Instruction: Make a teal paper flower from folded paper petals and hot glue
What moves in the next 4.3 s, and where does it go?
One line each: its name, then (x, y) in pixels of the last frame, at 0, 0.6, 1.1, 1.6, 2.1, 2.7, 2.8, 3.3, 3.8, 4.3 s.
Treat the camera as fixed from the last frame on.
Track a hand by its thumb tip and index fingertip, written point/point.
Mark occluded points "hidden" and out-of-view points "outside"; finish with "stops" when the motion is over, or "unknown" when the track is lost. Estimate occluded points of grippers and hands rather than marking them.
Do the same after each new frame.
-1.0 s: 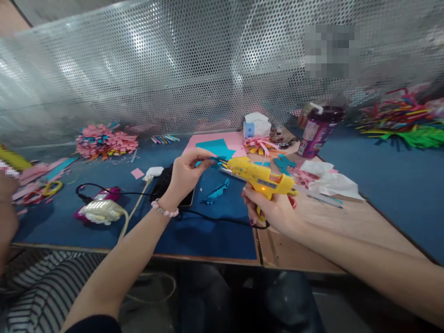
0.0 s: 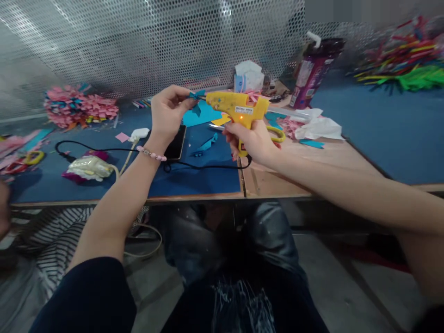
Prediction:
yellow hot glue gun: (237, 106) (236, 117) (238, 119) (240, 113) (237, 111) (249, 83) (251, 78) (250, 58) (246, 72) (249, 99)
teal folded paper flower piece: (196, 99) (197, 104) (198, 105) (198, 105) (199, 109) (203, 107) (203, 108) (199, 103) (208, 115) (209, 125)
left hand: (198, 102)/(192, 98) (199, 108)/(192, 102) (200, 108)/(192, 103) (200, 108)/(195, 105) (201, 111)/(198, 107) (203, 112)/(200, 108) (204, 111)/(200, 108) (199, 107)/(196, 105) (206, 118)/(203, 119) (207, 126)/(208, 125)
right hand: (225, 125)/(229, 134) (224, 125)/(223, 133) (224, 125)/(223, 134) (225, 126)/(225, 133) (224, 127)/(223, 133) (235, 116)/(232, 119) (235, 115)/(234, 119) (237, 118)/(236, 126) (240, 122)/(241, 135) (241, 135)/(250, 150)

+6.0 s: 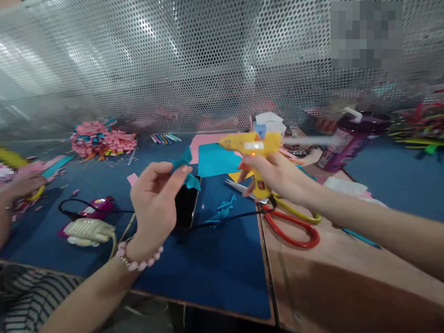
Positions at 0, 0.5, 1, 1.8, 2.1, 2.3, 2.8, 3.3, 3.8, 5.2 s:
yellow hot glue gun: (253, 148) (186, 159) (136, 168) stops
teal folded paper flower piece: (186, 169) (130, 151) (150, 157) (205, 184) (211, 195) (210, 196) (222, 203) (231, 209) (233, 216) (234, 219)
teal folded paper petal: (218, 216) (218, 216) (218, 216) (218, 216) (226, 213) (225, 212) (233, 208) (244, 211) stops
left hand: (183, 168)/(174, 169) (127, 152)/(121, 161) (147, 156)/(139, 163) (205, 178)/(202, 183) (211, 188)/(211, 192) (210, 187)/(209, 190) (222, 196)/(216, 202) (232, 215)/(231, 214) (234, 219)/(231, 219) (235, 220)/(232, 218)

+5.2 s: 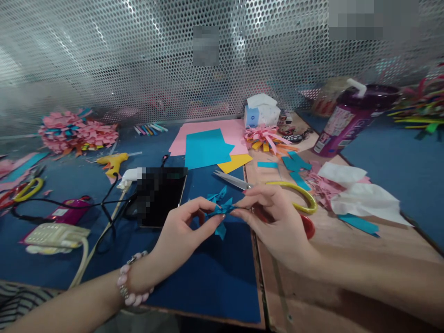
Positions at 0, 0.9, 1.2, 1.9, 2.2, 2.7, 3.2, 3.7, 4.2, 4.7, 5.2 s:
teal folded paper flower piece: (220, 215) (222, 217) (225, 221) (229, 236) (230, 239) (230, 244) (232, 252) stops
teal folded paper petal: (229, 209) (231, 215) (234, 221) (239, 237) (241, 240) (240, 245) (242, 253) (242, 257) (238, 256) stops
left hand: (220, 217)/(218, 214) (219, 220)/(220, 216) (218, 224)/(226, 220) (221, 233)/(235, 231) (222, 236)/(234, 234) (225, 239)/(235, 238) (225, 245)/(232, 244) (227, 249)/(233, 246) (228, 251)/(233, 246) (229, 254)/(232, 249) (230, 257)/(234, 249)
right hand: (236, 211)/(247, 195) (235, 219)/(228, 218) (242, 221)/(230, 222) (239, 237)/(230, 235) (238, 240)/(233, 236) (239, 243)/(233, 241) (241, 250)/(235, 247) (242, 254)/(238, 252) stops

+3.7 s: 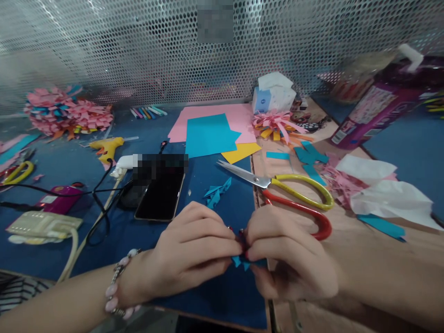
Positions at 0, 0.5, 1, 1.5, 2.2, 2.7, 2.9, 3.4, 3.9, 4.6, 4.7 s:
teal folded paper flower piece: (240, 262) (238, 258) (239, 262) (239, 261) (239, 265) (240, 268) (240, 267) (242, 268) (240, 263) (237, 230) (235, 234)
teal folded paper petal: (252, 265) (247, 262) (248, 264) (247, 263) (250, 266) (250, 269) (251, 269) (254, 268) (253, 267) (248, 232) (245, 235)
left hand: (233, 253)/(241, 250) (235, 255)/(241, 249) (236, 260)/(240, 253) (238, 263)/(242, 254) (235, 265)/(241, 256) (237, 265)/(239, 258) (235, 262)/(239, 255) (232, 267)/(239, 258) (232, 258)/(246, 250) (229, 238)/(236, 227) (231, 241)/(237, 230)
right hand: (252, 259)/(248, 259) (252, 254)/(247, 257) (251, 258)/(247, 258) (253, 256)/(248, 259) (250, 263)/(245, 260) (248, 264)/(244, 262) (248, 263)/(243, 262) (251, 277)/(245, 252) (251, 264)/(247, 255) (249, 237)/(243, 232) (249, 240)/(243, 236)

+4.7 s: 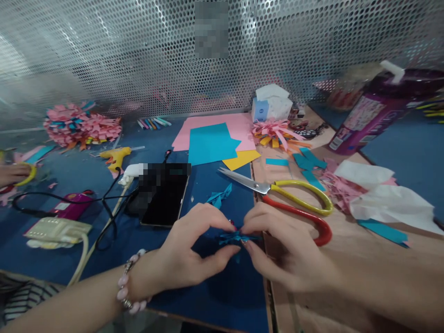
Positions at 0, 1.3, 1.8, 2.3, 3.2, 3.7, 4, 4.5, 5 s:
yellow hot glue gun: (116, 156) hidden hidden hidden (211, 132) (233, 136) (248, 142) (242, 188) (236, 196)
teal folded paper flower piece: (234, 238) hidden hidden hidden (198, 153) (207, 180) (176, 170) (185, 172) (185, 173)
right hand: (248, 243)/(242, 239) (242, 218)/(231, 207) (243, 219)/(231, 208) (202, 162)/(194, 163) (203, 135)/(203, 146) (225, 147)/(221, 151) (241, 156)/(238, 164) (224, 197)/(235, 225) (220, 209)/(229, 229)

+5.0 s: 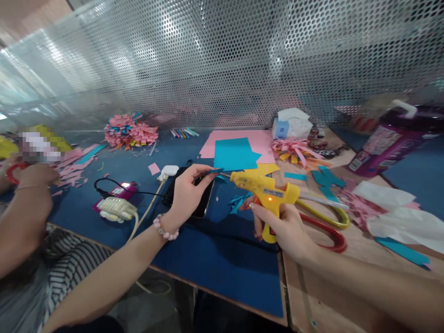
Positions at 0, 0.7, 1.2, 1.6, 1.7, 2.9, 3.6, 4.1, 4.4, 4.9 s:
yellow hot glue gun: (267, 191) (268, 193) (269, 197) (273, 215) (272, 214) (268, 207) (274, 205) stops
teal folded paper flower piece: (219, 175) (220, 177) (222, 179) (218, 178) (218, 180) (207, 166) (219, 181) stops
left hand: (216, 174)/(214, 171) (217, 177)/(218, 173) (217, 178)/(220, 174) (217, 178)/(220, 176) (217, 180)/(221, 177) (206, 166)/(204, 163) (213, 179)/(214, 177) stops
right hand: (250, 203)/(254, 222) (250, 204)/(260, 234) (252, 205)/(257, 227) (250, 221)/(246, 219) unknown

